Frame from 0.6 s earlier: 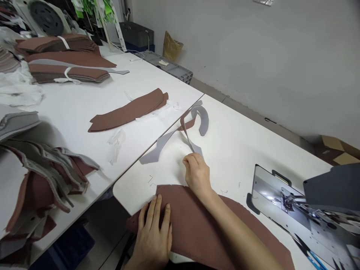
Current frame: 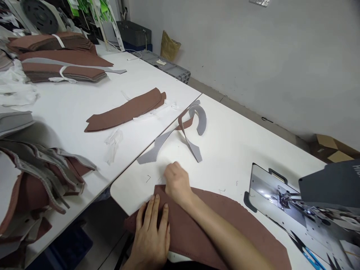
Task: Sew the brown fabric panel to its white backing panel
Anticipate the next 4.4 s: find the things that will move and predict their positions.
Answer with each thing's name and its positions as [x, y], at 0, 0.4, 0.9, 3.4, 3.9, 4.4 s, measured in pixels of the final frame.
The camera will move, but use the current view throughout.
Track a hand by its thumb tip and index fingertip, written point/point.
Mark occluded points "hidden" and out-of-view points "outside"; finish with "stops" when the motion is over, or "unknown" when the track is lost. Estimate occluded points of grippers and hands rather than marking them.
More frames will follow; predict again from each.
brown fabric panel with white backing: [204, 227] [203, 226] [204, 228] [257, 230] [238, 228] [222, 209]
left hand: [168, 222]/[168, 205] [169, 222]/[169, 205] [164, 223]/[166, 208] [201, 257]/[213, 257] [174, 232]/[184, 247] outside
right hand: [169, 177]/[167, 180] [203, 154]/[200, 157] [161, 190]/[158, 187] [265, 261]/[246, 242] [261, 221]/[265, 203] [253, 205]/[244, 193]

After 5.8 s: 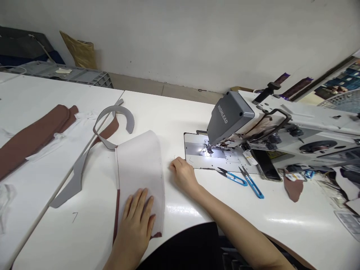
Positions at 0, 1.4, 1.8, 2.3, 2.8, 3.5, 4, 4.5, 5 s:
brown fabric panel with white backing: [139, 184] [142, 184] [149, 190] [154, 214] [160, 213] [160, 212] [156, 216] stops
left hand: [152, 213]/[154, 198] [151, 214]/[156, 200] [149, 238]/[154, 229] [173, 175]/[167, 174] [172, 184]/[170, 176] [166, 177]/[165, 169] [162, 174]/[162, 163] stops
right hand: [173, 168]/[171, 170] [156, 146]/[155, 147] [172, 160]/[171, 162] [175, 194]/[170, 187] [179, 187]/[174, 185] [190, 185]/[185, 177] [181, 218]/[176, 214] [174, 207]/[169, 206] [175, 205]/[172, 207]

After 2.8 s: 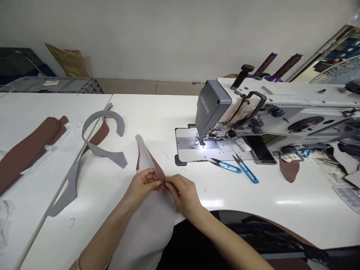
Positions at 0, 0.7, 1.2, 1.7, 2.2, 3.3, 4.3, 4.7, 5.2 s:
brown fabric panel with white backing: [151, 210] [149, 209] [145, 213] [144, 215] [144, 214] [143, 213] [141, 215] stops
left hand: [162, 181]/[161, 174] [154, 175]/[154, 167] [150, 173]/[151, 162] [149, 172]/[150, 161] [149, 172]/[149, 162] [144, 173]/[144, 162] [142, 172]/[142, 162] [143, 170]/[142, 160] [144, 169]/[143, 160]
right hand: [169, 183]/[164, 182] [179, 179]/[173, 172] [170, 213]/[164, 210] [162, 203]/[158, 202] [164, 201]/[160, 203] [163, 207]/[157, 202] [166, 217]/[163, 219] [164, 225]/[170, 223] [169, 218]/[168, 221]

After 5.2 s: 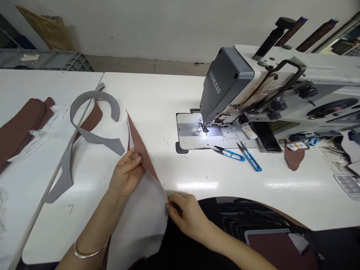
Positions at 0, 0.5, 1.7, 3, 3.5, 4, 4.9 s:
brown fabric panel with white backing: [143, 206] [149, 190] [145, 194] hidden hidden [129, 160] [144, 124]
curved brown strip with grey backing: [71, 118] [71, 118] [71, 118] [71, 118] [65, 118] [171, 167] [191, 158]
blue thread snips: [229, 153] [229, 153] [229, 153] [229, 153] [229, 153] [229, 153] [272, 164]
blue thread snips: [249, 157] [249, 157] [249, 157] [249, 157] [249, 157] [249, 157] [268, 155]
left hand: [142, 158]/[141, 148] [149, 164]/[146, 168] [151, 165]/[149, 168] unknown
right hand: [169, 206]/[168, 208] [178, 168]/[174, 164] [168, 177]/[156, 174] [123, 235]/[126, 225] [96, 148]/[102, 143] [167, 194]/[169, 194] [252, 153]/[246, 148]

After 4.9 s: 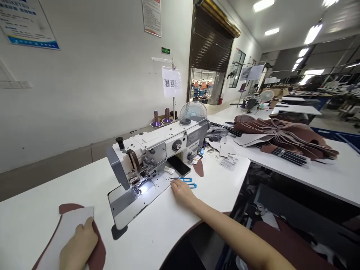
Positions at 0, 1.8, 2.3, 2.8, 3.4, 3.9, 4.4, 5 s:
brown fabric panel with white backing: [61, 240] [72, 264] outside outside outside outside [113, 264] [119, 255]
curved brown strip with grey backing: [99, 248] [99, 248] [99, 248] [111, 255] [124, 252] [131, 239] [137, 223] [140, 214]
left hand: [84, 229]/[90, 221] [104, 237]/[107, 224] [103, 236]/[108, 221] [100, 234]/[100, 222] [113, 235]/[122, 213] [123, 225]/[129, 207] [132, 219]/[134, 202] [134, 213]/[138, 194]

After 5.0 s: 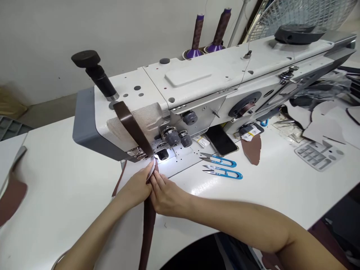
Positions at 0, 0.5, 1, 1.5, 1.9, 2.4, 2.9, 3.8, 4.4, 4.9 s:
brown fabric panel with white backing: [127, 229] [129, 230] [129, 232] [129, 232] [128, 234] [130, 229] [129, 231] [129, 239] [127, 233] [125, 236]
curved brown strip with grey backing: [150, 214] [151, 213] [151, 213] [152, 210] [151, 213] [151, 210] [150, 209] [153, 214] [155, 207] [154, 204]
left hand: [146, 184]/[153, 160] [147, 182]/[154, 161] [146, 182]/[155, 163] [145, 181]/[154, 163] [149, 181]/[157, 170] [150, 173]/[156, 161] [147, 177]/[154, 161] [151, 180]/[157, 170] [147, 180]/[155, 162] [144, 184]/[154, 166]
right hand: [154, 193]/[151, 184] [154, 192]/[150, 183] [154, 191]/[150, 183] [154, 190]/[149, 181] [155, 196]/[151, 185] [154, 191]/[150, 181] [154, 190]/[150, 182] [155, 202]/[153, 196] [155, 194]/[152, 188] [155, 194]/[153, 188]

